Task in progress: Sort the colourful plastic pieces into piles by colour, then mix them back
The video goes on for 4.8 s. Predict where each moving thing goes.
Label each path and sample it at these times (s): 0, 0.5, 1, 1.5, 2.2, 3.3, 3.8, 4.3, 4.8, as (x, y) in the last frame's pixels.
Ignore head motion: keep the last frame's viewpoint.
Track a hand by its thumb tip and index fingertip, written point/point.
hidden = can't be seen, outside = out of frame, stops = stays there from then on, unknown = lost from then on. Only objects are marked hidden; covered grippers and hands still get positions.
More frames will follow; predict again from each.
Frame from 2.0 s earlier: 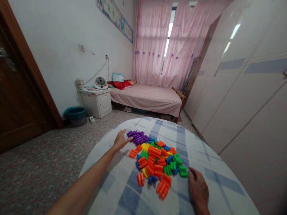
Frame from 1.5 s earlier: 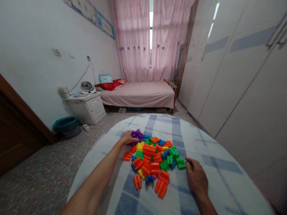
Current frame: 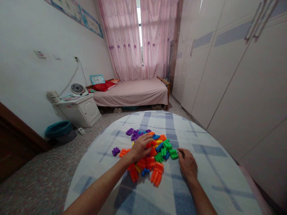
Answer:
bunch of purple plastic pieces: (137, 135) (138, 142) (139, 143) (138, 142) (133, 142) (136, 145) (136, 145) (139, 144) (136, 145)
left hand: (151, 149)/(156, 142) (137, 132)/(132, 127) (138, 136)/(138, 131) (137, 132)/(137, 128) (155, 149)/(159, 143) (128, 149)/(127, 144) (131, 143)/(131, 135) (143, 143)/(143, 136) (132, 146)/(131, 148)
right hand: (180, 153)/(178, 150) (180, 153)/(178, 151) (180, 152)/(178, 151) (180, 153)/(178, 151) (180, 153)/(178, 151) (180, 153)/(178, 151) (180, 153)/(178, 150) (180, 153)/(178, 150) (169, 147)/(171, 147)

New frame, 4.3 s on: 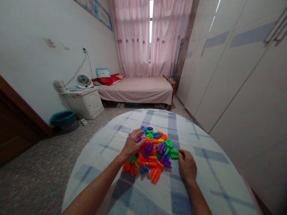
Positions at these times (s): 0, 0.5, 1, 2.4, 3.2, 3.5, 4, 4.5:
pile of colourful plastic pieces: (149, 152) (148, 153) (149, 156) (149, 161) (149, 158) (149, 156) (150, 156) (151, 158)
left hand: (145, 140)/(145, 133) (133, 142)/(132, 143) unknown
right hand: (180, 154)/(178, 151) (170, 147)/(171, 147) (159, 137)/(154, 141) (167, 158)/(163, 157) (157, 144)/(154, 135) (163, 137)/(162, 133) (158, 131)/(159, 132) (154, 129)/(151, 128)

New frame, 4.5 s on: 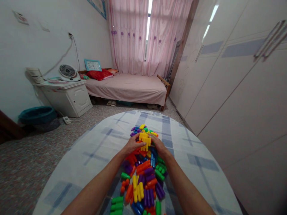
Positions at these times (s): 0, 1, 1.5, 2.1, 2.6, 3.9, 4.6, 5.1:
pile of colourful plastic pieces: (143, 167) (143, 161) (143, 159) (143, 162) (141, 172) (144, 163) (144, 160) (145, 164)
left hand: (147, 144)/(146, 134) (145, 130)/(143, 129) (138, 134)/(142, 130) (143, 125)/(145, 125) (143, 139)/(148, 138) (143, 172)/(145, 155) (122, 149)/(120, 143) (140, 150)/(135, 140)
right hand: (150, 136)/(146, 134) (147, 132)/(146, 132) (153, 135)/(149, 132) (145, 127)/(144, 126) (145, 144)/(142, 139) (144, 170)/(146, 157) (172, 153)/(175, 149) (157, 147)/(160, 143)

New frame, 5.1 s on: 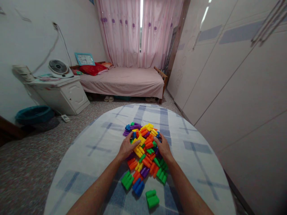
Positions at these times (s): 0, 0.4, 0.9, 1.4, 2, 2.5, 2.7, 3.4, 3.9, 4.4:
pile of colourful plastic pieces: (144, 153) (145, 153) (144, 153) (144, 156) (144, 152) (143, 139) (143, 140) (143, 138) (145, 140) (144, 140)
left hand: (139, 141)/(134, 132) (140, 137)/(136, 131) (144, 136)/(140, 131) (142, 146)/(144, 138) (140, 195)/(143, 167) (143, 142)/(140, 134) (142, 134)/(137, 125) (139, 154)/(138, 140) (131, 135)/(131, 131) (128, 127)/(130, 126)
right hand: (155, 137)/(158, 133) (152, 136)/(156, 133) (146, 134)/(148, 133) (147, 144)/(144, 135) (152, 195)/(148, 168) (149, 139)/(146, 135) (151, 134)/(149, 129) (157, 151)/(157, 141) (162, 132)/(163, 129) (161, 131)/(161, 128)

